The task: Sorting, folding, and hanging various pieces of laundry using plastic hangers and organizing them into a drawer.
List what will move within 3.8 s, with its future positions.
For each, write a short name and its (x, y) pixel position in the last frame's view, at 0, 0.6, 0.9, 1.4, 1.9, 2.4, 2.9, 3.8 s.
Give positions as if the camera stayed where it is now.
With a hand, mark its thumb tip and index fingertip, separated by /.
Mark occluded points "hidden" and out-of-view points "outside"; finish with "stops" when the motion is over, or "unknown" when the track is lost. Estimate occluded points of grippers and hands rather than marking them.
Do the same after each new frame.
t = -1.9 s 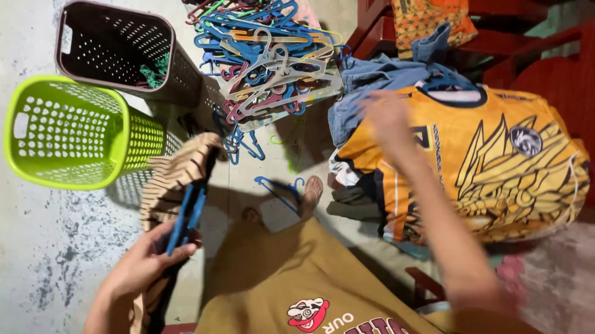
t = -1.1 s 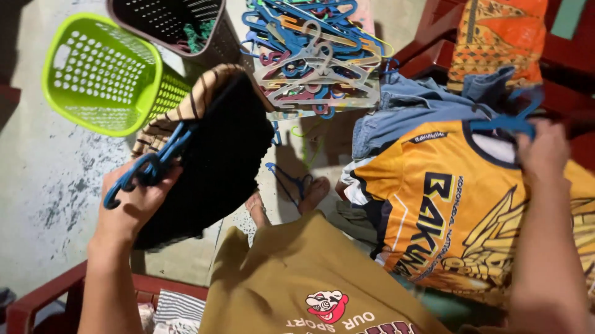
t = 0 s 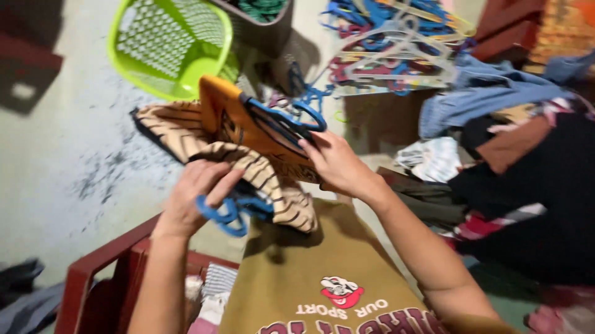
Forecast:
beige striped top on blue hanger: (237, 167) (211, 136) (298, 141) (384, 131) (364, 83) (365, 39) (334, 56) (315, 73)
black top on blue hanger: (246, 195) (320, 210) (345, 188) (350, 189) (367, 145) (363, 115) (350, 81) (322, 92)
orange jersey on blue hanger: (256, 130) (241, 121) (312, 141) (430, 110) (413, 63) (494, 4) (422, 64) (388, 69)
black top on pink hanger: (535, 195) (535, 195) (535, 195) (535, 195) (544, 204) (566, 208) (328, 169) (309, 157)
red plaid shirt on black hanger: (493, 223) (493, 223) (493, 223) (493, 223) (493, 223) (493, 223) (493, 223) (569, 206)
left hand: (222, 189)/(240, 170) (270, 155)/(269, 144) (306, 183)/(311, 159) (349, 202)/(345, 193) (346, 175)/(340, 161) (340, 124)/(339, 109) (324, 154)/(321, 133) (308, 155)/(307, 138)
right hand: (302, 145)/(301, 137) (292, 188)/(280, 156) (333, 180)/(325, 164) (594, 110)/(592, 102) outside outside (350, 120)/(341, 119) (594, 129)/(593, 125)

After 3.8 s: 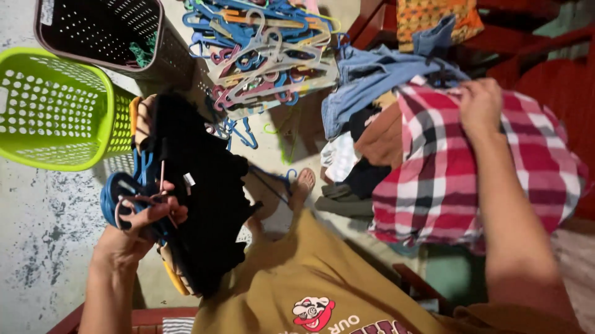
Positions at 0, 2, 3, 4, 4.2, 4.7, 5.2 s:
beige striped top on blue hanger: (144, 125) (103, 249) (95, 214) (114, 244) (101, 235) (13, 319) (2, 316)
black top on blue hanger: (163, 139) (169, 229) (103, 247) (137, 259) (153, 216) (205, 167) (204, 165)
orange jersey on blue hanger: (139, 130) (88, 246) (88, 204) (87, 207) (77, 229) (58, 237) outside
black top on pink hanger: (200, 195) (210, 207) (156, 204) (171, 194) (183, 177) (225, 136) (222, 140)
red plaid shirt on black hanger: (470, 167) (299, 160) (224, 166) (151, 168) (154, 133) (208, 128) (239, 132)
left hand: (164, 207)/(166, 187) (111, 281)/(102, 270) (91, 296)/(99, 266) (121, 264)/(138, 234) (90, 259)/(104, 240) outside (64, 278)/(71, 267)
right hand: (462, 91)/(460, 88) (304, 74)/(315, 60) (263, 123)/(263, 105) (154, 225)/(139, 209) (177, 208)/(167, 197) (240, 161)/(228, 147) (227, 147)/(222, 133)

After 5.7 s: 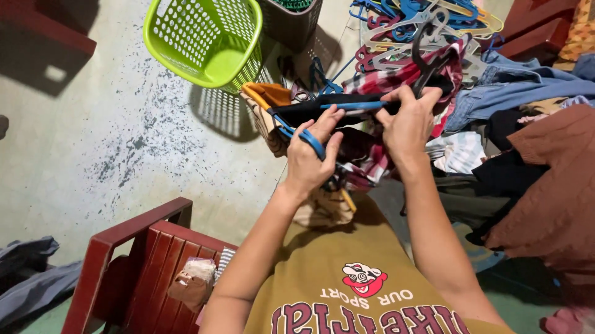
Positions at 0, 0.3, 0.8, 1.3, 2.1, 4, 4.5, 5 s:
beige striped top on blue hanger: (297, 167) (270, 127) (301, 171) (300, 195) (380, 189) (393, 137) (399, 133) (336, 157)
black top on blue hanger: (339, 107) (326, 108) (307, 151) (306, 163) (357, 148) (364, 108) (382, 99) (334, 116)
orange jersey on blue hanger: (270, 97) (254, 98) (218, 111) (250, 82) (385, 179) (396, 126) (405, 123) (347, 149)
black top on pink hanger: (363, 107) (354, 109) (331, 149) (329, 177) (376, 142) (376, 102) (396, 94) (348, 119)
red plaid shirt on black hanger: (409, 102) (410, 97) (407, 113) (359, 92) (338, 108) (365, 72) (384, 70) (344, 92)
brown knit sweater on blue hanger: (549, 195) (549, 195) (549, 195) (549, 195) (549, 195) (560, 208) hidden hidden
left hand: (339, 135)/(341, 114) (370, 131)/(361, 108) (261, 125)/(268, 128) (305, 144)/(314, 130) (322, 114)/(330, 106) (338, 93)/(337, 82) (359, 69)/(356, 55) (348, 77)/(345, 59)
right hand: (379, 113)/(390, 100) (368, 126)/(377, 113) (476, 105)/(487, 93) (413, 94)/(439, 86) (407, 154)/(411, 131) outside unknown

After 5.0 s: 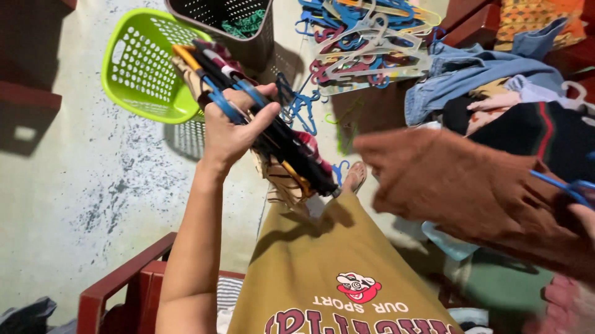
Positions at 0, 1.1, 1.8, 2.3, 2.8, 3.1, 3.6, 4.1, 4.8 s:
beige striped top on blue hanger: (279, 181) (242, 199) (227, 142) (273, 156) (271, 154) (264, 153) (255, 157) (209, 197) (178, 210)
black top on blue hanger: (270, 144) (227, 175) (246, 132) (285, 142) (292, 146) (283, 146) (275, 148) (236, 190) (215, 213)
orange jersey on blue hanger: (288, 172) (132, 133) (211, 112) (262, 124) (266, 127) (260, 128) (250, 134) (202, 170) (170, 193)
black top on pink hanger: (284, 144) (246, 174) (297, 182) (291, 141) (298, 146) (291, 148) (284, 149) (246, 192) (261, 232)
red plaid shirt on black hanger: (274, 121) (255, 165) (269, 127) (295, 127) (287, 119) (283, 113) (277, 124) (323, 110) (319, 152)
brown knit sweater on blue hanger: hidden (418, 231) (380, 221) (325, 163) (327, 163) (318, 160) (325, 181) (301, 201) (248, 201)
left hand: (274, 107)/(268, 91) (208, 127)/(197, 119) (301, 139)/(290, 127) (357, 179)/(352, 168) (350, 187)/(351, 176) (364, 194)/(350, 181) (341, 190)/(337, 187) (269, 207)/(271, 201) (252, 213)/(251, 207)

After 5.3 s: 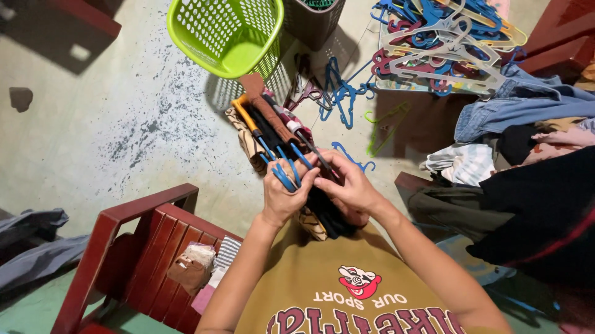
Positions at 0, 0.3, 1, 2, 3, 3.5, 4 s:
beige striped top on blue hanger: (249, 139) (251, 135) (296, 204) (442, 232) (421, 209) (380, 199) (339, 179)
black top on blue hanger: (274, 144) (274, 131) (286, 154) (426, 181) (398, 173) (367, 163) (340, 154)
orange jersey on blue hanger: (249, 119) (252, 112) (258, 89) (402, 116) (358, 117) (327, 89) (295, 69)
black top on pink hanger: (284, 144) (285, 134) (304, 155) (435, 190) (408, 178) (379, 169) (351, 162)
red plaid shirt on black hanger: (297, 128) (302, 126) (300, 80) (454, 164) (419, 146) (389, 138) (358, 127)
brown knit sweater on blue hanger: (288, 137) (288, 127) (350, 136) (438, 171) (420, 168) (387, 152) (352, 129)
black sweater with red-green stripes on white hanger: (544, 213) (544, 213) (544, 213) (544, 213) (542, 218) (506, 263) (460, 320)
left hand: (316, 171)/(313, 160) (316, 167)/(315, 155) (275, 156)/(290, 143) (430, 179)/(435, 170) (389, 149)/(389, 134) (369, 128)/(370, 116) (354, 116)/(354, 106)
right hand: (318, 180)/(314, 162) (317, 172)/(313, 159) (399, 131)/(389, 129) (507, 160)/(505, 147) outside unknown

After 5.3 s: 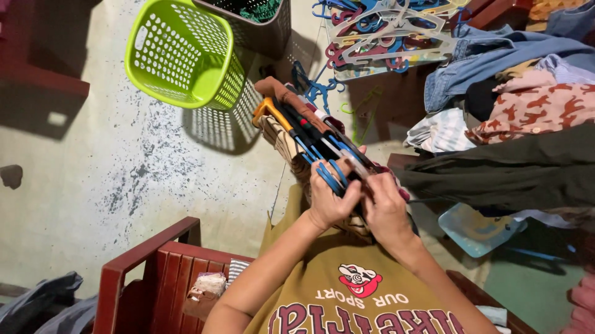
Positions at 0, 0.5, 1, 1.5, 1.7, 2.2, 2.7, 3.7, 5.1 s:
beige striped top on blue hanger: (284, 144) (295, 141) (284, 153) (296, 236) (286, 243) (225, 188) (238, 170) (188, 197) outside
black top on blue hanger: (305, 137) (315, 133) (306, 144) (260, 191) (250, 202) (252, 180) (254, 162) (199, 182) outside
orange jersey on blue hanger: (277, 115) (288, 114) (274, 127) (211, 158) (194, 171) (204, 165) (221, 147) (167, 183) outside
black top on pink hanger: (313, 135) (322, 133) (313, 143) (282, 185) (274, 194) (260, 177) (260, 159) (203, 177) outside
red plaid shirt on black hanger: (330, 122) (342, 122) (334, 134) (269, 120) (279, 126) (343, 138) (279, 125) (218, 156) outside
brown knit sweater on blue hanger: (311, 116) (323, 118) (312, 129) (324, 97) (325, 93) (305, 111) (259, 125) (205, 160) outside
black sweater with red-green stripes on white hanger: (330, 144) (347, 155) (357, 180) (363, 154) (370, 151) (312, 157) (264, 175) (188, 197) outside
left hand: (356, 178)/(361, 158) (381, 176)/(381, 163) (374, 175)/(371, 165) (246, 188)/(262, 194) (233, 198)/(247, 211) (304, 184)/(301, 179) (308, 177)/(305, 166) (269, 192)/(256, 189) outside
right hand: (364, 192)/(365, 179) (370, 174)/(376, 147) (356, 181)/(353, 138) (412, 111)/(416, 85) (407, 106)/(408, 83) (349, 128)/(343, 103) (317, 139)/(311, 123) (249, 191)/(235, 169) outside

